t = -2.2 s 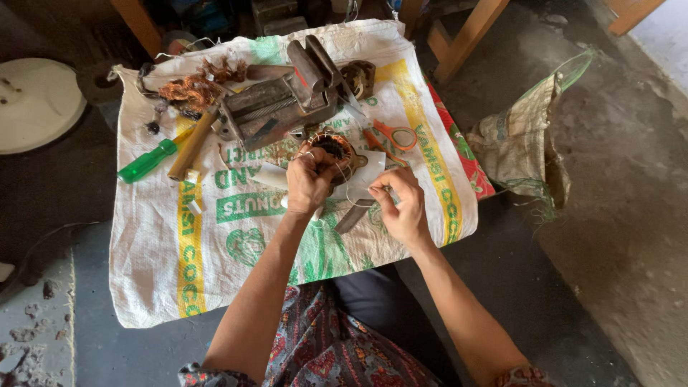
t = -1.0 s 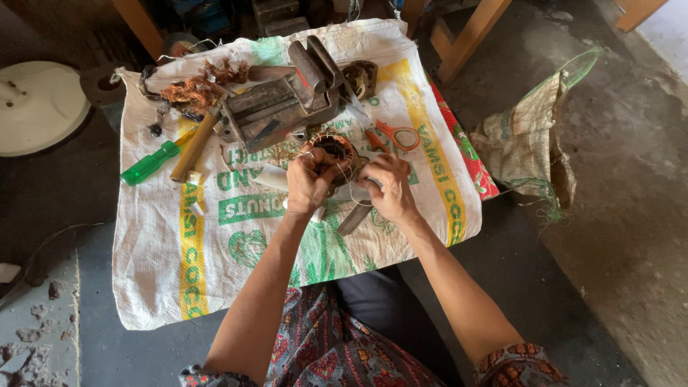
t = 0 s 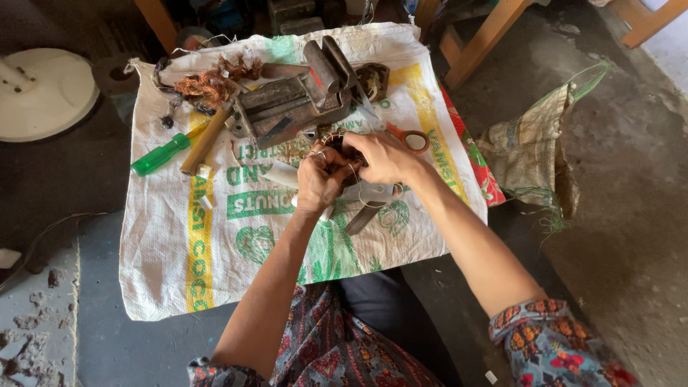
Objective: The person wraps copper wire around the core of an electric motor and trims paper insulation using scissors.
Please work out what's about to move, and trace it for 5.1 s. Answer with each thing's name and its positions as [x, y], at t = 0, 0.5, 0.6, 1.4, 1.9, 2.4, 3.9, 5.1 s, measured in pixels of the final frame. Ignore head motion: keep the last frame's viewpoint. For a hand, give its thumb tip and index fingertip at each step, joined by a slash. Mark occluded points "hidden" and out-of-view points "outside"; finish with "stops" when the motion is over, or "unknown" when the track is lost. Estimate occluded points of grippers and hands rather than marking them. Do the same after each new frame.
white binding thread: [358, 188] [358, 189] [357, 189] [357, 189] [357, 188] [357, 151] [365, 158] [377, 193]
right hand: [369, 171]/[353, 150] [350, 147]/[341, 150] [353, 150]/[347, 148] [349, 147]/[349, 143] [354, 148]/[345, 143] [378, 110]/[376, 99] [366, 184]/[370, 165] [411, 228]/[413, 228]

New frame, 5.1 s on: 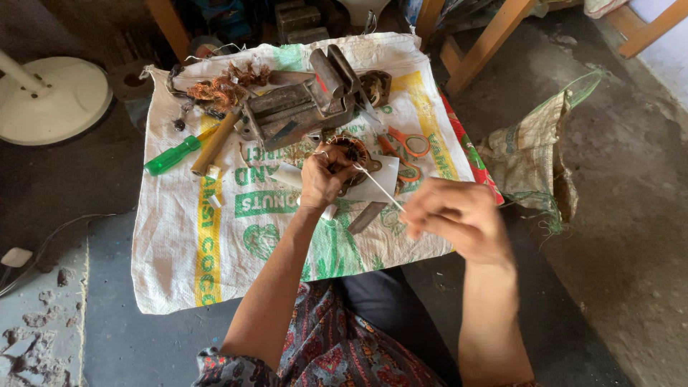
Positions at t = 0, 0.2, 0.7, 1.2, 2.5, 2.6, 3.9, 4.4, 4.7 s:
white binding thread: [382, 189] [405, 215] [364, 194] [365, 186] [377, 181] [379, 180] [367, 186] [372, 176] [377, 160]
right hand: [414, 223]/[416, 223] [486, 264]/[474, 262] [371, 174]/[369, 166] [376, 168]/[380, 170] [381, 121]/[376, 138] [378, 120]/[375, 137] [382, 174]/[380, 191] [398, 151]/[396, 170] [387, 112]/[390, 129]

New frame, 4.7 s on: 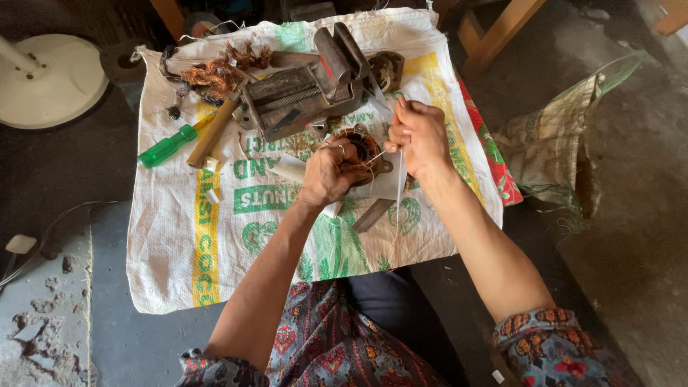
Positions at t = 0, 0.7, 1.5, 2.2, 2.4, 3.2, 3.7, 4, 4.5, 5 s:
white binding thread: [385, 154] [371, 176] [387, 156] [397, 168] [393, 169] [385, 161] [357, 181] [362, 178] [367, 169] [368, 175]
left hand: [368, 176]/[355, 166] [364, 172]/[354, 154] [369, 172]/[359, 155] [366, 167]/[365, 158] [367, 168]/[362, 155] [369, 163]/[362, 152] [367, 163]/[361, 156] [373, 160]/[364, 156] [368, 165]/[366, 154] [372, 157]/[367, 152]
right hand: [398, 101]/[400, 120] [386, 176]/[381, 196] [417, 109]/[417, 128] [403, 104]/[399, 122] [394, 102]/[393, 120] [375, 101]/[377, 125] [400, 159]/[401, 160] [371, 177]/[373, 171] [384, 145]/[392, 141] [367, 145]/[372, 142]

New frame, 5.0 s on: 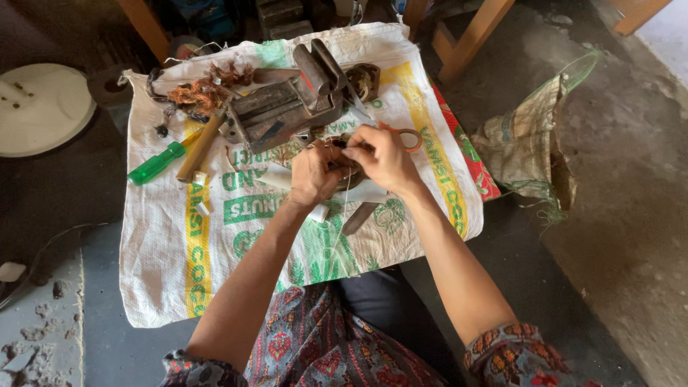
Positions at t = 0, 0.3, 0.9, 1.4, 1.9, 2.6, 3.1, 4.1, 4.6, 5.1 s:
white binding thread: [348, 181] [345, 188] [340, 185] [359, 186] [351, 159] [364, 170] [367, 184] [359, 164] [362, 172] [365, 171]
left hand: [352, 164]/[347, 159] [346, 164]/[338, 160] [344, 166]/[342, 163] [346, 169]/[344, 162] [344, 169]/[343, 160] [341, 164]/[344, 159] [341, 165]/[343, 159] [342, 165]/[343, 159] [343, 166]/[344, 159] [345, 183]/[345, 169]
right hand: [346, 152]/[351, 149] [353, 175]/[367, 155] [333, 188]/[355, 165] [355, 171]/[355, 163] [353, 159]/[357, 160] [348, 170]/[348, 167] [347, 169]/[348, 166] [344, 171]/[349, 154] [375, 179]/[382, 166] [371, 128]/[365, 146]

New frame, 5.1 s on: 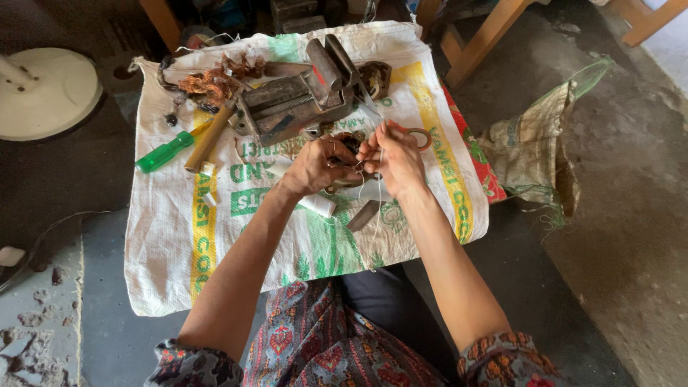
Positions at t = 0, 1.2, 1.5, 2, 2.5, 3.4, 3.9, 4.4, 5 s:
white binding thread: [374, 169] [358, 144] [368, 134] [381, 156] [359, 180] [356, 183] stops
right hand: [383, 126]/[375, 144] [356, 114]/[362, 135] [377, 93]/[384, 111] [407, 219]/[392, 210] [379, 192]/[390, 186] [372, 188]/[374, 187] [378, 188]/[380, 190] [370, 189]/[374, 190] [360, 184]/[362, 183]

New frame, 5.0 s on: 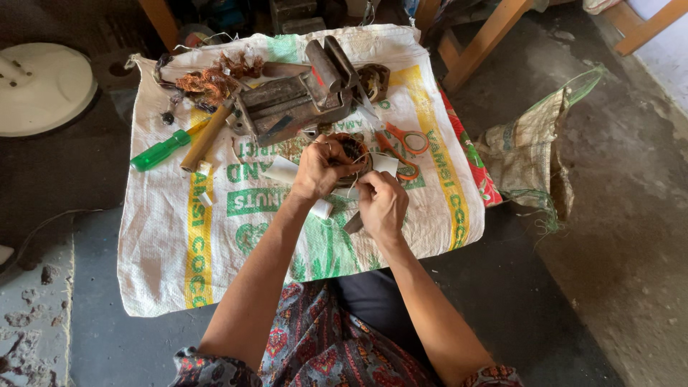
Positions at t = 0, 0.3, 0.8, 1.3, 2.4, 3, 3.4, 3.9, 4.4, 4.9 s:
right hand: [362, 184]/[364, 183] [369, 188]/[364, 182] [363, 176]/[375, 165] [365, 152]/[353, 140] [353, 150]/[348, 142] [358, 150]/[352, 147] [359, 193]/[368, 188] [360, 192]/[365, 188] [360, 201]/[359, 186] [352, 247]/[348, 227]

